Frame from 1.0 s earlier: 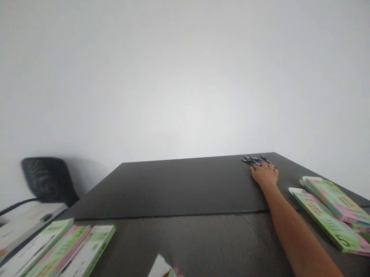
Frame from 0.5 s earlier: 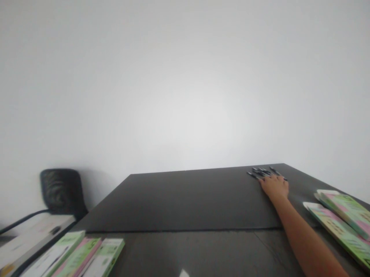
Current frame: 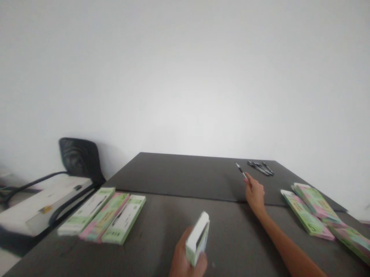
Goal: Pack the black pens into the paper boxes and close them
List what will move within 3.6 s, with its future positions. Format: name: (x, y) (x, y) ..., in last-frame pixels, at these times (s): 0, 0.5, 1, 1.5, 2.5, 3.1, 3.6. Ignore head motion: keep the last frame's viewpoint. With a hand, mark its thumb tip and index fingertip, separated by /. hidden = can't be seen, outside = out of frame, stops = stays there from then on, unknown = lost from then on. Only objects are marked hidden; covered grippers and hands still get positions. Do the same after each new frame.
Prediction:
green and white pen box: (198, 239) (205, 241) (208, 250) (214, 263) outside (213, 265) (205, 269)
black pen: (243, 173) (253, 207) (248, 233) (228, 237) hidden hidden hidden
left hand: (207, 249)/(203, 232) (210, 265)/(213, 243) (215, 276)/(218, 240) outside outside outside outside/(217, 273)
right hand: (247, 178)/(245, 175) (246, 220)/(242, 210) (229, 249)/(227, 234) (220, 252)/(220, 247) (230, 259)/(221, 249) (224, 260)/(223, 254) outside/(242, 273)

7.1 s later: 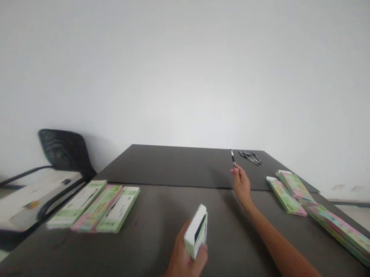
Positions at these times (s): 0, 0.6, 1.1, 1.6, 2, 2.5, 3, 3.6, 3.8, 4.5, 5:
green and white pen box: (197, 232) (200, 231) (203, 239) (206, 248) (208, 249) (209, 256) (213, 252) (212, 250) (211, 250) outside (180, 250)
black pen: (234, 162) (255, 207) (258, 231) (226, 239) (219, 235) hidden hidden hidden hidden hidden hidden
left hand: (208, 243)/(201, 221) (208, 251)/(208, 231) unknown
right hand: (237, 168)/(233, 165) (238, 220)/(237, 213) (228, 247)/(227, 234) (213, 252)/(212, 246) (211, 247)/(217, 235) (226, 253)/(219, 246) (222, 265)/(226, 256) (217, 248)/(227, 255) (214, 252)/(221, 258) (285, 262)/(248, 223) (257, 211)/(243, 200)

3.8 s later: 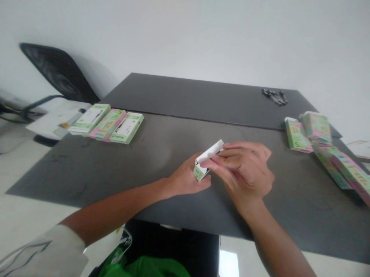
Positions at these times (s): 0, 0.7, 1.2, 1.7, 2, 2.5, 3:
green and white pen box: (206, 162) (195, 175) (176, 153) (174, 148) (172, 157) (173, 177) (182, 157)
left hand: (208, 177)/(215, 165) (205, 179)/(206, 155) (192, 164)/(196, 145) (192, 158)/(194, 137) (195, 163)/(199, 143) (201, 177)/(206, 152) (202, 162)/(206, 146)
right hand: (208, 157)/(214, 160) (286, 167)/(253, 139) (268, 134)/(253, 128) (258, 127)/(251, 128) (257, 126)/(252, 126) (252, 126)/(246, 129) (252, 126)/(247, 129)

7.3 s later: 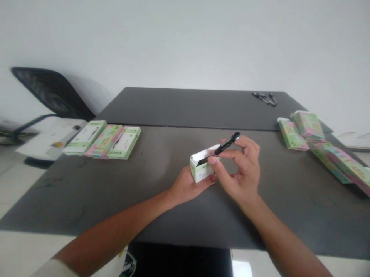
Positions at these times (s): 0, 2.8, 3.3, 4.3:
green and white pen box: (204, 165) (203, 185) (177, 172) (203, 177)
left hand: (216, 177)/(215, 170) (212, 180)/(209, 161) (203, 176)/(202, 160) (212, 187)/(212, 180)
right hand: (211, 158)/(215, 157) (241, 155)/(243, 136) (255, 137)/(259, 124) (220, 169)/(203, 152)

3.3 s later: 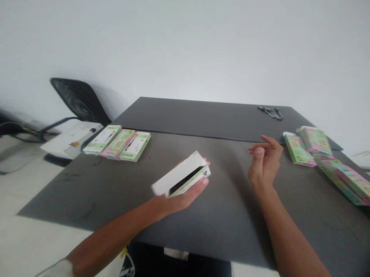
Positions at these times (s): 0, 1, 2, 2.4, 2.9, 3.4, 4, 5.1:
green and white pen box: (183, 176) (206, 183) (208, 187) (209, 188) (206, 190) (205, 189) (204, 191) (203, 195)
left hand: (206, 182)/(207, 166) (215, 194)/(215, 188) (210, 179)/(194, 153) (210, 185)/(204, 162) (210, 182)/(203, 161) (214, 187)/(200, 160) (214, 191)/(203, 159) (211, 191)/(206, 165)
right hand: (257, 149)/(261, 137) (222, 176)/(207, 160) (213, 166)/(208, 162) (226, 164)/(219, 155) (216, 170)/(211, 162) (216, 167)/(210, 159) (218, 170)/(210, 161) (217, 177)/(211, 165)

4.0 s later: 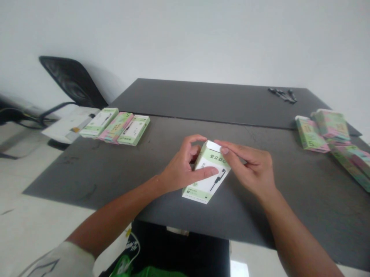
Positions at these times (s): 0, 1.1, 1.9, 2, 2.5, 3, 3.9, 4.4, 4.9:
green and white pen box: (206, 174) (205, 177) (204, 176) (205, 176) (205, 173) (203, 173) (214, 173) (210, 180) (206, 181)
left hand: (218, 174)/(206, 141) (214, 174)/(209, 147) (215, 176)/(208, 148) (215, 175)/(208, 148) (215, 173)/(210, 149) (215, 174)/(211, 150) (220, 193)/(229, 185) (217, 200)/(223, 198) (215, 197)/(222, 196)
right hand: (223, 151)/(215, 142) (221, 159)/(216, 145) (218, 165)/(211, 146) (217, 164)/(210, 147) (213, 164)/(209, 143) (213, 164)/(208, 144) (220, 158)/(221, 143) (216, 170)/(211, 144) (219, 173)/(210, 148)

